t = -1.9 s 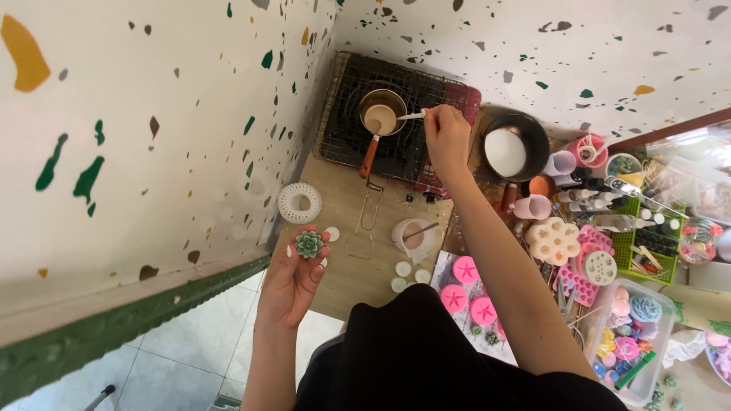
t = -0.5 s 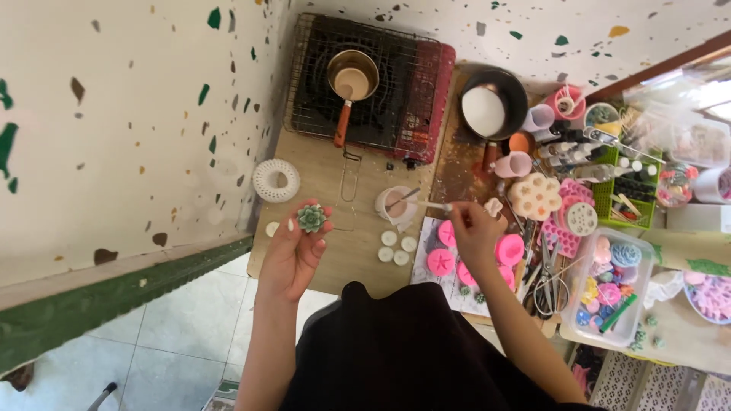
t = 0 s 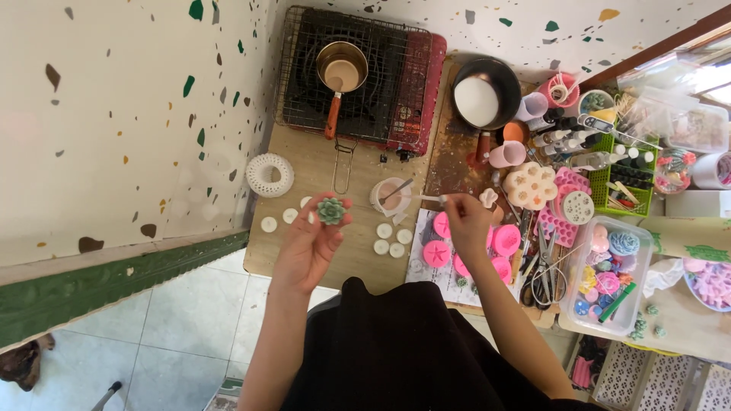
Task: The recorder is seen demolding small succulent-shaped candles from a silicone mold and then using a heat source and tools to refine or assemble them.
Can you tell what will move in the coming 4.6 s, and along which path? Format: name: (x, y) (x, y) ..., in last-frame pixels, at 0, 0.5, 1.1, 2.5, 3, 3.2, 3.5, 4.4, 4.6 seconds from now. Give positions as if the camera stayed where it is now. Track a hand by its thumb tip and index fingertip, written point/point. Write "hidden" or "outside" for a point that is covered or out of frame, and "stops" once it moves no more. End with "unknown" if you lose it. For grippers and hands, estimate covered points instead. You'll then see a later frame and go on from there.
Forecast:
green succulent-shaped candle: (330, 210) (417, 224) (442, 230) (440, 230) (437, 231) (404, 212) (373, 207) (447, 228) (495, 243)
clear plastic pipette: (435, 199) (567, 260) (566, 267) (564, 267) (563, 266) (573, 245) (440, 198) hidden hidden
left hand: (314, 213)/(329, 194) (400, 228)/(416, 205) (430, 234)/(435, 213) (431, 234)/(435, 214) (428, 237)/(431, 214) (399, 219)/(399, 198) (357, 215)/(364, 189) (432, 228)/(451, 209) (477, 236)/(502, 223)
right hand: (447, 199)/(449, 200) (659, 274)/(641, 271) (643, 275)/(636, 268) (638, 272)/(631, 267) (639, 271)/(636, 264) (637, 251)/(626, 252) (452, 199)/(452, 197) (477, 234)/(485, 226) (532, 281)/(540, 280)

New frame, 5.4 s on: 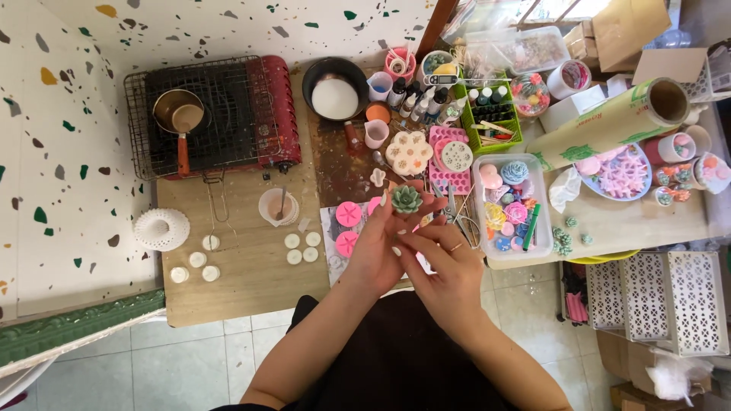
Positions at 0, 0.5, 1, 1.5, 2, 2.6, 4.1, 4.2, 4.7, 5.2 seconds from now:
green succulent-shaped candle: (407, 200) (416, 204) (415, 201) (426, 215) (424, 218) (424, 222) stops
left hand: (383, 197)/(417, 186) (395, 202)/(425, 190) (390, 201)/(424, 186) (405, 220)/(432, 196) (409, 223)/(430, 200) (415, 225)/(434, 205) (408, 227)/(429, 205) (408, 228)/(429, 206) (407, 227)/(431, 205) (402, 217)/(430, 214)
right hand: (401, 247)/(404, 234) (402, 245)/(405, 229) (431, 246)/(426, 234) (449, 229)/(443, 215) (438, 231)/(435, 217) (435, 237)/(435, 226) (439, 233)/(431, 216) (436, 236)/(432, 220) (430, 231)/(433, 222) (429, 248)/(425, 193)

